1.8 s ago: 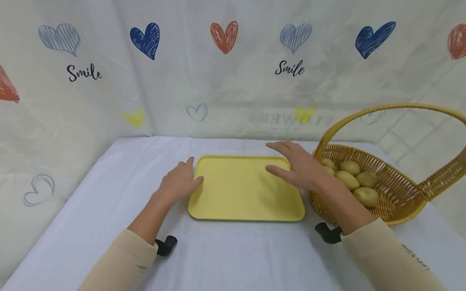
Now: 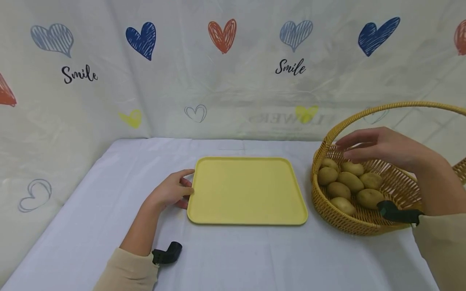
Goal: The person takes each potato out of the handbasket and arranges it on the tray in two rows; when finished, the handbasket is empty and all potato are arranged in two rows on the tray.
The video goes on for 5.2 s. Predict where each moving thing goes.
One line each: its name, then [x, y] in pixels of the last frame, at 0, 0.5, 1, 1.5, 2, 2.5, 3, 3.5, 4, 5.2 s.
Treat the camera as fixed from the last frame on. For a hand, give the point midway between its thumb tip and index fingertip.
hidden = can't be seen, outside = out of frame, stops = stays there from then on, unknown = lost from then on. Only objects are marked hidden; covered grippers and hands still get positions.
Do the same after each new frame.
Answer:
small round potato: [329, 165] [329, 165] [329, 165] [329, 165] [328, 163] [328, 164] [330, 160] [334, 158] [337, 157] [334, 168]
right hand: [347, 150] [346, 153] [344, 159] [341, 158] [336, 163] [335, 163] [337, 159] [342, 156] [347, 155] [346, 162]

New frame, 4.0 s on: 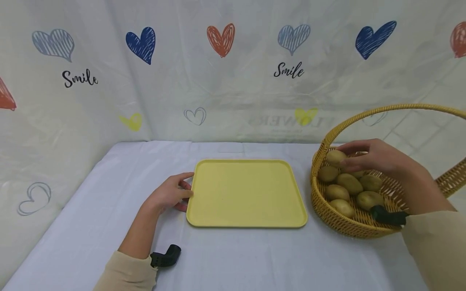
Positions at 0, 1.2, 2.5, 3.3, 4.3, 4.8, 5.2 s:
small round potato: [336, 158] [332, 169] [275, 166] [247, 164] [217, 167] [212, 169] [211, 169]
right hand: [346, 157] [344, 164] [285, 166] [255, 163] [224, 167] [217, 169] [220, 167]

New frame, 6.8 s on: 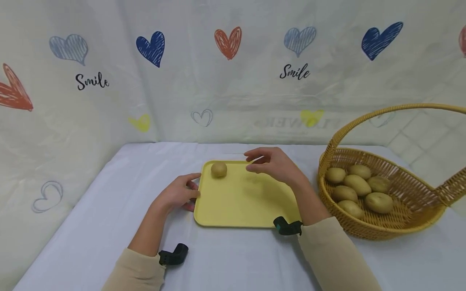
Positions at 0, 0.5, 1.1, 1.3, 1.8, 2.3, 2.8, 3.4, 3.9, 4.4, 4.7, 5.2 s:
pale yellow potato: [350, 209] [350, 209] [350, 209] [350, 209] [350, 209] [350, 209] [350, 209] [350, 209] [350, 209] [346, 206] [343, 202] [345, 191]
right hand: [252, 162] [261, 159] [273, 155] [277, 153] [297, 151] [319, 161] [347, 170] [362, 194] [360, 205] [354, 206] [351, 202] [353, 188]

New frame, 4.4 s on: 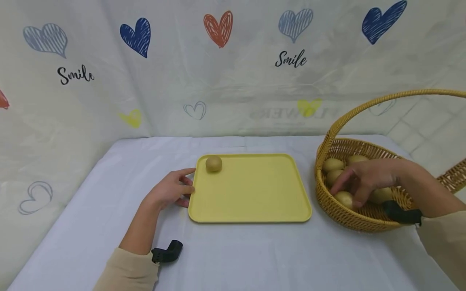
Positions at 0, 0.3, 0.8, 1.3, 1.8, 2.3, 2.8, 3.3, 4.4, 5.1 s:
pale yellow potato: [344, 200] [341, 196] [342, 185] [345, 180] [334, 178] [319, 176] [296, 174] [270, 166] [239, 159] [232, 162]
right hand: [352, 199] [349, 196] [351, 181] [354, 176] [345, 173] [330, 172] [307, 170] [279, 164] [246, 156] [238, 160]

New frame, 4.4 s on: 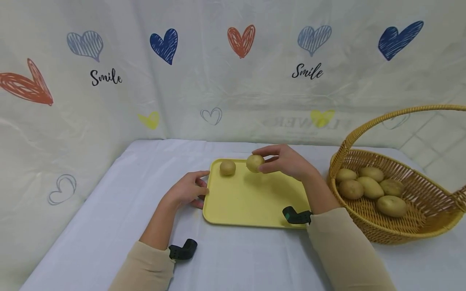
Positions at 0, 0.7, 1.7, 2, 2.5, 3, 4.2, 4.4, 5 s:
right hand: [262, 162] [252, 165] [257, 160] [259, 157] [263, 151] [277, 146] [313, 148] [319, 152] [346, 165]

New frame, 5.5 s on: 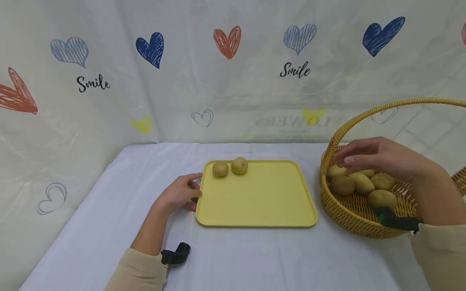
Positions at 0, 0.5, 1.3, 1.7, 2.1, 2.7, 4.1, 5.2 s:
brownish oval potato: [342, 185] [342, 185] [339, 189] [339, 189] [339, 190] [338, 182] [342, 174] [324, 173]
right hand: [349, 160] [350, 167] [344, 187] [343, 189] [342, 188] [344, 179] [353, 171] [333, 171]

